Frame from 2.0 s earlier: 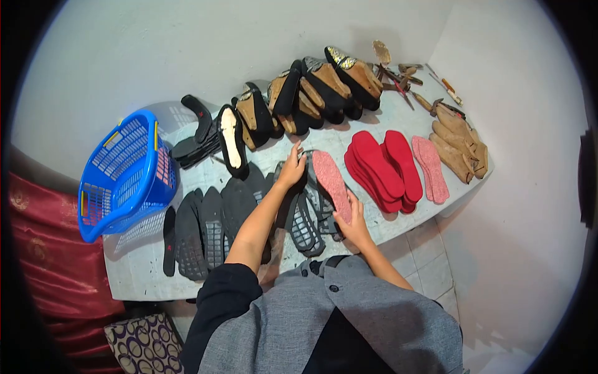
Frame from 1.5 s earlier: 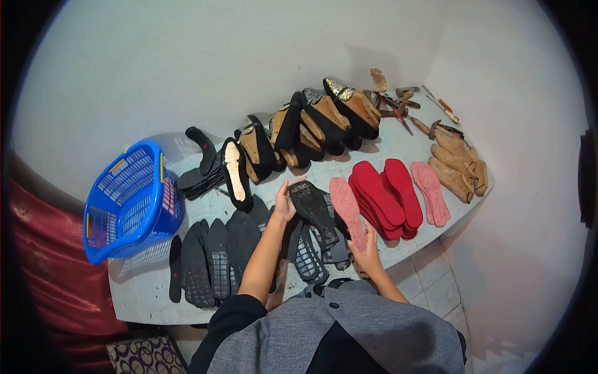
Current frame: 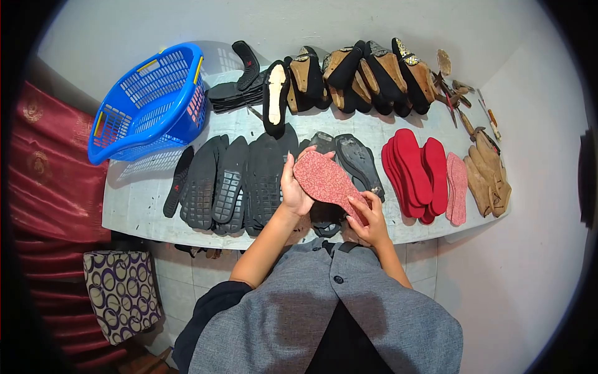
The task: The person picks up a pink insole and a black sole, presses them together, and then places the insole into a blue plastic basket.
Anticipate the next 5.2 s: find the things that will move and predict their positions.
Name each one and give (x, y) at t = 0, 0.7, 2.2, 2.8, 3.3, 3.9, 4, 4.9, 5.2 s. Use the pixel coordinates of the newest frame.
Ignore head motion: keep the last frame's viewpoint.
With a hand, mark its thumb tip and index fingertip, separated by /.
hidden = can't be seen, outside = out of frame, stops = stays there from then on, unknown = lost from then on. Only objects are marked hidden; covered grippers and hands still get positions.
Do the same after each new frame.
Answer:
pink speckled insole: (332, 185) (328, 187) (325, 197) (326, 192) (343, 189) hidden hidden hidden hidden
black rubber sole: hidden hidden hidden (316, 197) (329, 198) stops
left hand: (287, 154)/(316, 147) (284, 155)/(314, 152) (298, 167)/(308, 166) (292, 170)/(298, 173) (305, 190)/(300, 190) (302, 193)/(296, 191) (302, 193)/(296, 191) (297, 191)/(296, 193) (296, 192)/(297, 192)
right hand: (349, 219)/(351, 199) (345, 220)/(347, 197) (346, 228)/(339, 203) (358, 206)/(350, 196) (359, 196)/(355, 185) (350, 213)/(346, 188) (350, 212)/(346, 188) (351, 211)/(346, 189) (343, 205)/(347, 179)

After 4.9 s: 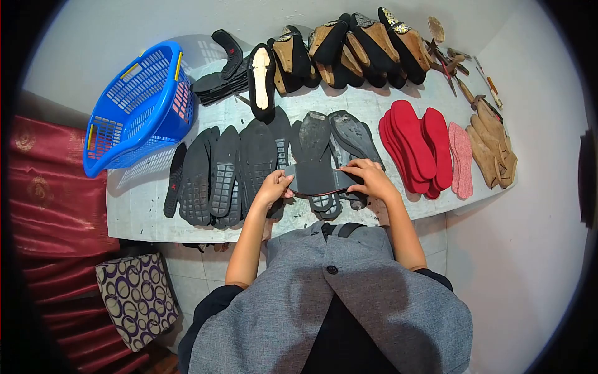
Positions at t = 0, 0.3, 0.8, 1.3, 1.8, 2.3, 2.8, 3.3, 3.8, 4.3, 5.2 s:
pink speckled insole: hidden hidden (370, 173) (371, 172) (370, 173) hidden hidden hidden hidden (374, 173) (344, 170)
left hand: (292, 175)/(293, 177) (292, 176)/(293, 177) (280, 165)/(291, 177) (277, 163)/(291, 175) (295, 183)/(292, 177) (295, 181)/(291, 178) (296, 181)/(292, 177) (296, 181)/(292, 176) (295, 179)/(292, 176) (293, 164)/(291, 161) (296, 174)/(294, 183)
right hand: (350, 192)/(343, 169) (341, 186)/(344, 159) (292, 187)/(286, 165) (290, 195)/(282, 174) (310, 177)/(309, 155) (332, 161)/(332, 137) (352, 152)/(355, 129) (354, 165)/(355, 145) (347, 190)/(344, 179) (342, 187)/(331, 177) (300, 170)/(294, 146)

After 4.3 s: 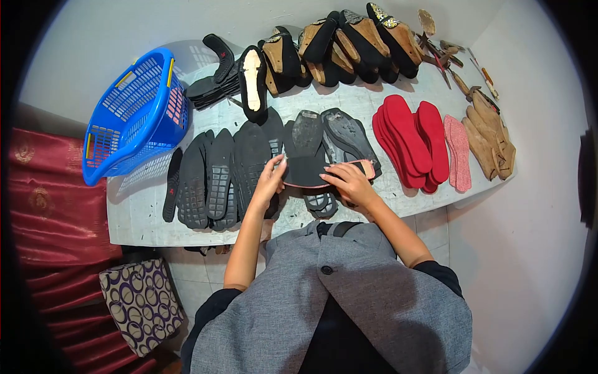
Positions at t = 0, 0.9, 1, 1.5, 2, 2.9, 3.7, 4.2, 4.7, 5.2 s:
pink speckled insole: (367, 169) (337, 168) (335, 167) (324, 169) (325, 167) (327, 166) (276, 160) (207, 181) (157, 188) (123, 159)
left hand: (285, 163)/(284, 161) (290, 174)/(288, 183) (288, 174)/(287, 183) (292, 174)/(286, 185) (292, 174)/(288, 183) (292, 173)/(291, 174) (268, 166)/(254, 149) (195, 184)/(187, 169) (161, 206)/(142, 182) (125, 174)/(112, 156)
right hand: (336, 184)/(324, 175) (292, 169)/(286, 146) (286, 174)/(279, 152) (308, 153)/(309, 125) (330, 149)/(333, 124) (331, 157)/(334, 154) (292, 154)/(293, 156) (218, 173)/(220, 173) (167, 184)/(170, 186) (132, 158)/(135, 154)

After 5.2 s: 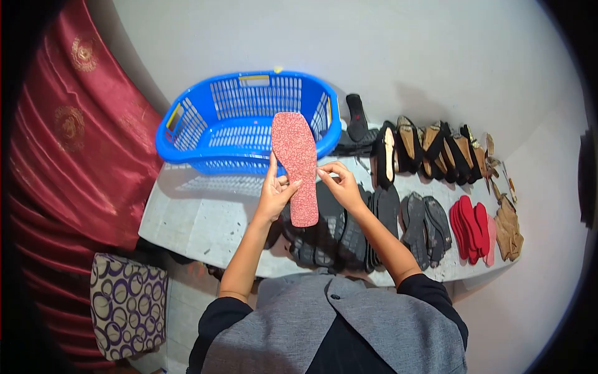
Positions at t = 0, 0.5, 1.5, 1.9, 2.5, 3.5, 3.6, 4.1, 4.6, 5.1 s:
pink speckled insole: (298, 166) (284, 109) (299, 142) (300, 141) (300, 141) (299, 146) stops
left hand: (300, 183)/(271, 152) (283, 114)/(268, 94) (296, 147)/(286, 128) (298, 146)/(288, 127) (300, 145)/(288, 128) (297, 153)/(287, 132) (297, 153)/(288, 134) (298, 155)/(292, 140) (300, 162)/(291, 151) (298, 163)/(294, 150)
right hand: (320, 172)/(317, 170) (317, 120)/(319, 105) (324, 106)/(324, 89) (324, 105)/(324, 90) unknown

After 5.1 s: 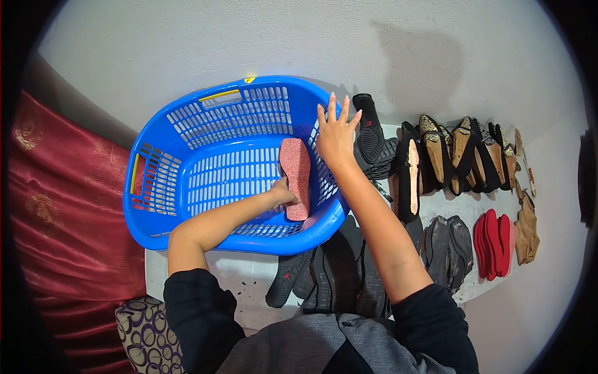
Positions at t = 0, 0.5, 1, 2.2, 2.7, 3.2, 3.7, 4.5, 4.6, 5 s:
pink speckled insole: (297, 179) (297, 177) (298, 181) (297, 178) (297, 176) (297, 177) (296, 177) (328, 204) (328, 204) hidden
left hand: (299, 201)/(291, 179) (274, 154)/(296, 145) (293, 159)/(312, 161) (278, 186)/(311, 181) (294, 201)/(307, 198) (295, 204)/(308, 202) (299, 191)/(314, 189) (423, 294)/(441, 279) (440, 303)/(456, 290) (476, 301)/(491, 290)
right hand: (324, 132)/(322, 105) (323, 130)/(323, 104) (319, 133)/(323, 106) (330, 130)/(326, 109) (329, 129)/(325, 109) (330, 129)/(326, 109) (326, 126)/(323, 106) (434, 289)/(443, 278) (444, 299)/(454, 289) (481, 305)/(489, 298)

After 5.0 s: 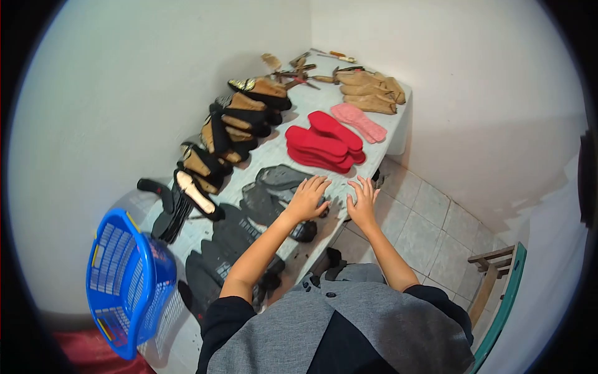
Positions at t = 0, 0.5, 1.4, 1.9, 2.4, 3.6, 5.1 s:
pink speckled insole: (359, 122) (359, 122) (362, 116) (291, 147) (299, 155) (287, 215) (286, 220)
black rubber sole: (285, 177) (285, 177) (285, 177) (285, 177) (290, 178) (285, 231) hidden
left hand: (328, 204)/(330, 181) (357, 169)/(360, 141) (359, 158)/(352, 132) (276, 183)/(263, 175) (270, 178)/(255, 171) (250, 233)/(258, 219) (255, 232)/(259, 225)
right hand: (349, 197)/(350, 183) (375, 154)/(377, 142) (370, 127)/(376, 117) (323, 170)/(316, 155) (322, 176)/(317, 164) (321, 212)/(308, 201) (318, 213)/(304, 206)

